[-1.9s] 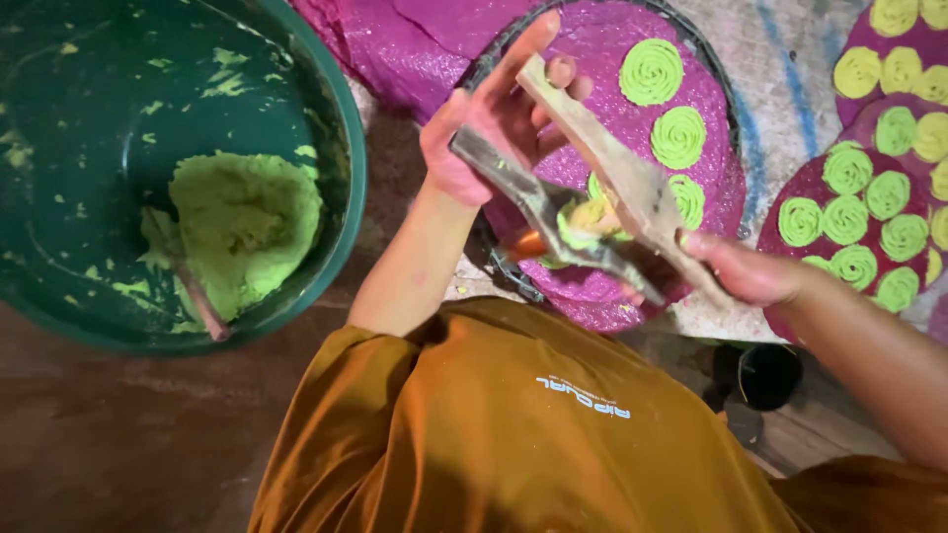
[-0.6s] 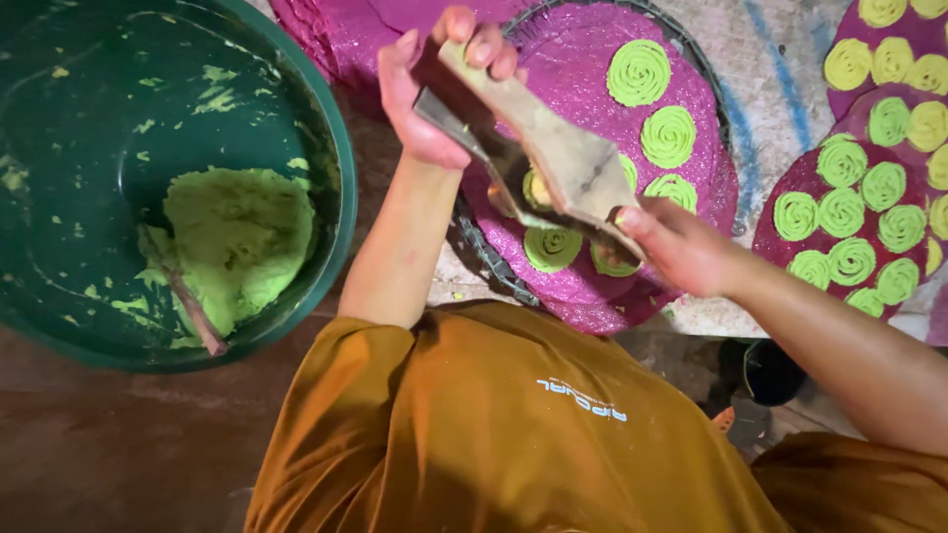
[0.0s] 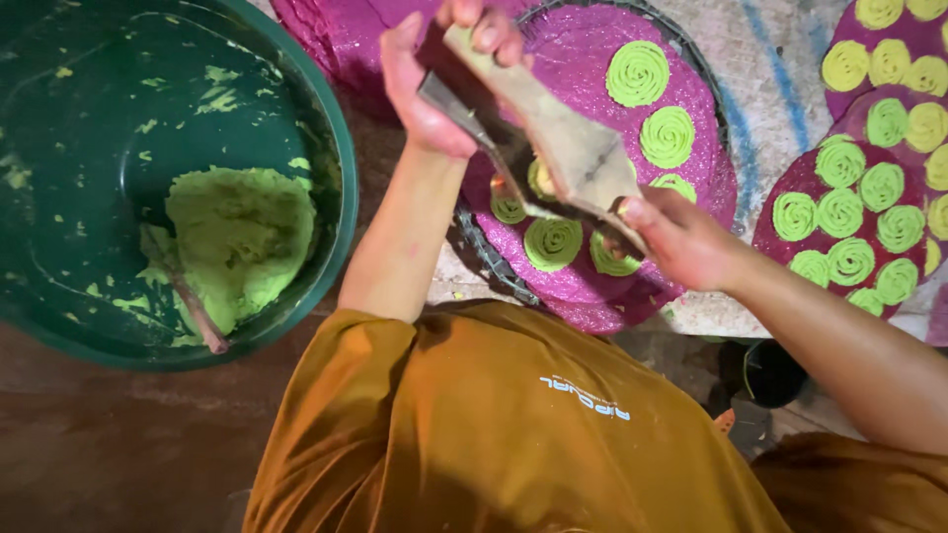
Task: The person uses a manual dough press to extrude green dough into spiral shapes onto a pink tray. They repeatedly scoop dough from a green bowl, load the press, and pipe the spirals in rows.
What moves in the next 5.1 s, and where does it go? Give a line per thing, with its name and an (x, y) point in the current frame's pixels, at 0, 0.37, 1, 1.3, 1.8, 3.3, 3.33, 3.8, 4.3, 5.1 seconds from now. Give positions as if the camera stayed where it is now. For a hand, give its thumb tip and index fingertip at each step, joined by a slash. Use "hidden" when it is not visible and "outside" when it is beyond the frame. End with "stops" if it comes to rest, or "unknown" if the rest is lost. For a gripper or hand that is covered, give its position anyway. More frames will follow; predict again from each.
wooden dough press: (560, 160) (607, 178) (569, 135) (573, 128) (625, 138) (622, 151) (620, 146) (602, 117) (618, 111) (589, 105)
left hand: (413, 22)/(462, 27) (464, 48)/(510, 49) outside (489, 137)/(493, 100) (470, 224)/(477, 202) outside/(545, 5) outside/(538, 6) outside outside outside
right hand: (627, 206)/(614, 242) (675, 207)/(654, 245) (632, 171)/(604, 186) (634, 171)/(599, 179) (674, 207)/(608, 196) (669, 168)/(630, 216) (671, 158)/(634, 207) (648, 148)/(639, 172) (671, 141)/(664, 178) (640, 139)/(624, 174)

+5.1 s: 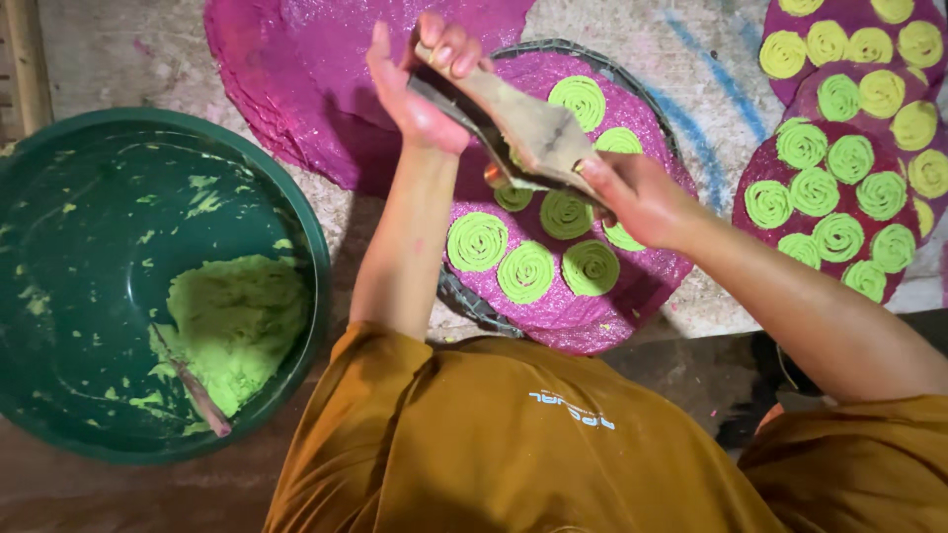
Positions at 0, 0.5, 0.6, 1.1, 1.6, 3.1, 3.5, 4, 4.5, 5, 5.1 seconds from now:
wooden dough press: (536, 142) (580, 133) (562, 123) (578, 162) (612, 162) (701, 206) (709, 211) (709, 169) (478, 377) (403, 496) (380, 496)
round tray with pink liner: (551, 192) (551, 192) (551, 192) (551, 192) (551, 192) (551, 192) (546, 197) (529, 185) (538, 189) stops
left hand: (379, 23)/(429, 43) (430, 10)/(476, 32) outside/(457, 21) (438, 47)/(479, 70) (535, 133)/(563, 129) (501, 158)/(524, 150) (462, 114)/(447, 78) (432, 249)/(411, 220) (453, 322)/(469, 325) (365, 469)/(370, 438) (333, 469)/(340, 433)
right hand: (591, 163)/(589, 195) (634, 152)/(630, 177) (613, 145)/(607, 159) (630, 175)/(630, 214) (672, 187)/(655, 221) (730, 261)/(672, 250) (733, 262)/(674, 249) (731, 226)/(671, 210) (562, 393)/(539, 316) (466, 494)/(476, 456) (441, 486)/(445, 457)

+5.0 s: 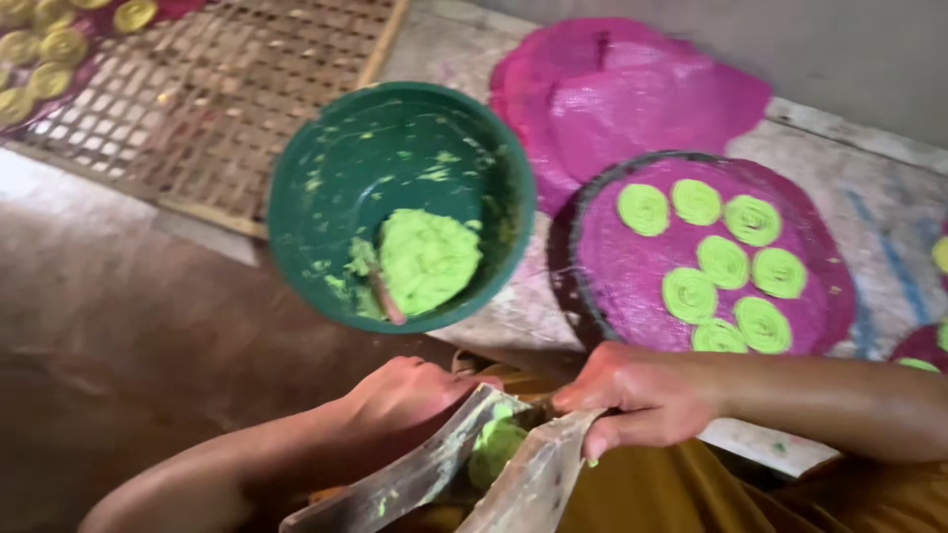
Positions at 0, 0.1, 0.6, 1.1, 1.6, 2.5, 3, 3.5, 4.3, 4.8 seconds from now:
wooden dough press: (504, 452) (483, 441) (366, 241) (253, 227) (403, 215) (322, 199) (353, 175) (391, 197) (393, 223) (309, 183)
wooden spatula: (381, 287) (381, 287) (401, 246) (417, 213) (399, 214) (387, 190) (411, 171) (413, 193) (380, 230) (376, 230)
left hand: (467, 421)/(479, 400) (440, 408)/(455, 383) (338, 312)/(370, 290) (293, 228)/(248, 201) (416, 247)/(393, 185) (360, 201)/(346, 174) (372, 179)/(339, 145) (396, 206)/(358, 143) (379, 246)/(373, 189) (328, 179)/(270, 138)
right hand: (589, 455)/(593, 439) (569, 436)/(564, 428) (445, 157)/(425, 126) (462, 224)/(465, 215) (468, 232)/(439, 215) (506, 221)/(466, 194) (469, 226)/(452, 191) (474, 212)/(471, 210) (453, 247)/(432, 222) (437, 259)/(419, 235)

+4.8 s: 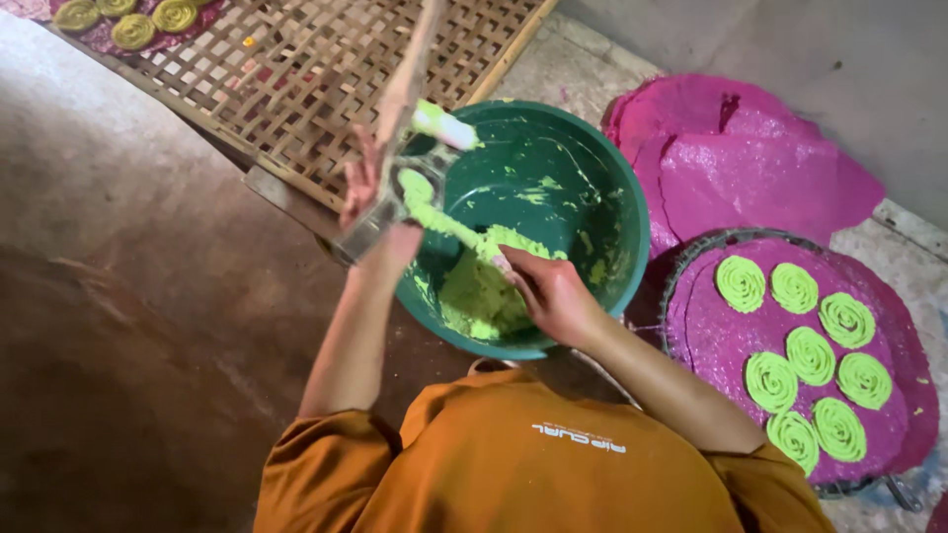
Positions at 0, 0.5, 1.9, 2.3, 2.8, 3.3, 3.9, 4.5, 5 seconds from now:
wooden dough press: (410, 178) (625, 270) (932, 421) (684, 303) (540, 253) (661, 256) (845, 431) (781, 383) (802, 387)
round tray with pink liner: (797, 358) (797, 358) (760, 348) (787, 357) stops
wooden spatula: (477, 244) (495, 301) stops
left hand: (429, 177)/(386, 125) (577, 335)/(604, 307) (673, 294)/(663, 228) (591, 286)/(528, 188) (472, 150)/(439, 138) (444, 135)/(479, 121) (779, 309)/(850, 283) (698, 242)/(737, 248) (722, 235)/(764, 242)
right hand: (517, 281)/(505, 253) (744, 270)/(699, 187) outside/(857, 427) (737, 412)/(688, 329) (570, 313)/(548, 291) (742, 343)/(651, 307) (944, 519)/(838, 503) (843, 442)/(796, 449) (878, 458)/(819, 477)

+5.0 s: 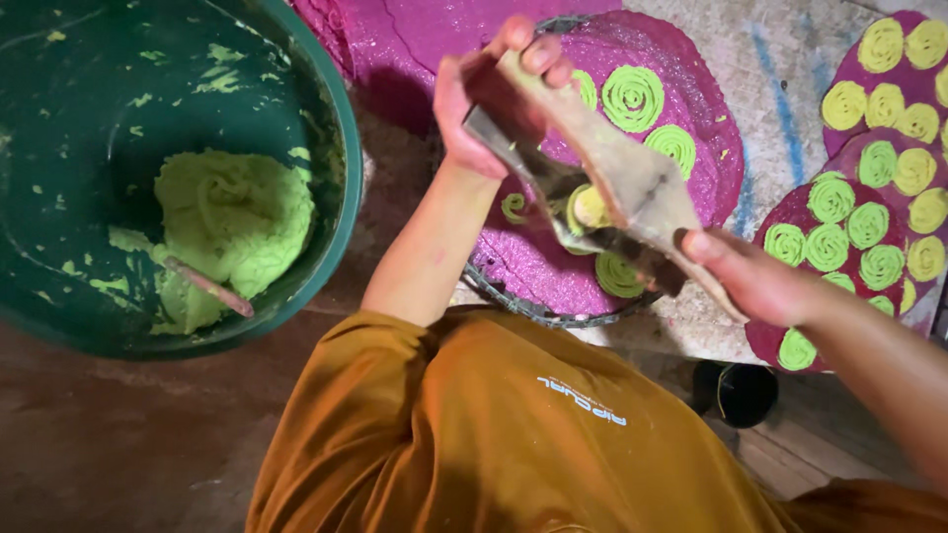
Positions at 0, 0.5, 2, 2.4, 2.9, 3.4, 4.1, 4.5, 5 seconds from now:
wooden dough press: (610, 200) (594, 203) (580, 201) (667, 212) (734, 239) (649, 163) (687, 178) (723, 212) (769, 194)
left hand: (468, 50)/(516, 43) (442, 43)/(493, 47) (423, 27)/(481, 38) (554, 13)/(620, 44) outside/(750, 59) (549, 90)/(584, 90) (526, 160)/(535, 123) (498, 154)/(517, 124) (192, 179)/(187, 132)
right hand: (692, 238)/(656, 263) (670, 240)/(636, 266) (659, 237)/(618, 277) (744, 263)/(687, 286) (807, 298)/(718, 281) (725, 226)/(658, 242) (723, 249)/(645, 210) (743, 292)/(684, 248) (783, 268)/(722, 250)

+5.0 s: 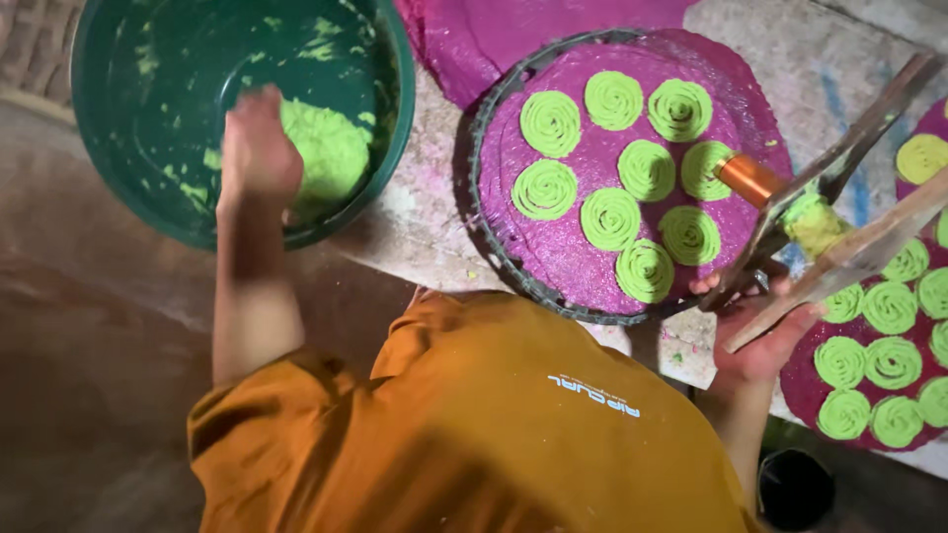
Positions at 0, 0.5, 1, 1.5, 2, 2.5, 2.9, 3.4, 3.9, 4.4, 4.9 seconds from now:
wooden dough press: (822, 234) (805, 220) (655, 196) (602, 205) (594, 193) (604, 192) (618, 214) (589, 219) (587, 183) (643, 218) (667, 211)
left hand: (279, 131)/(285, 93) (499, 219)/(465, 162) (517, 89)/(541, 43) (483, 108)/(522, 89) (459, 82)/(504, 81) (476, 63)/(520, 63) (491, 82)/(530, 88) (469, 78)/(507, 87) (470, 36)/(511, 45) (535, 74)/(572, 82) (591, 104)/(628, 124)
right hand: (829, 314)/(763, 287) (826, 307)/(741, 263) (712, 255)/(639, 252) (662, 233)/(643, 263) (648, 228)/(650, 233) (664, 228)/(655, 242) (684, 249)/(664, 276) (653, 251)/(635, 289) (642, 220)/(628, 247) (713, 250)/(692, 289) (732, 263)/(694, 274)

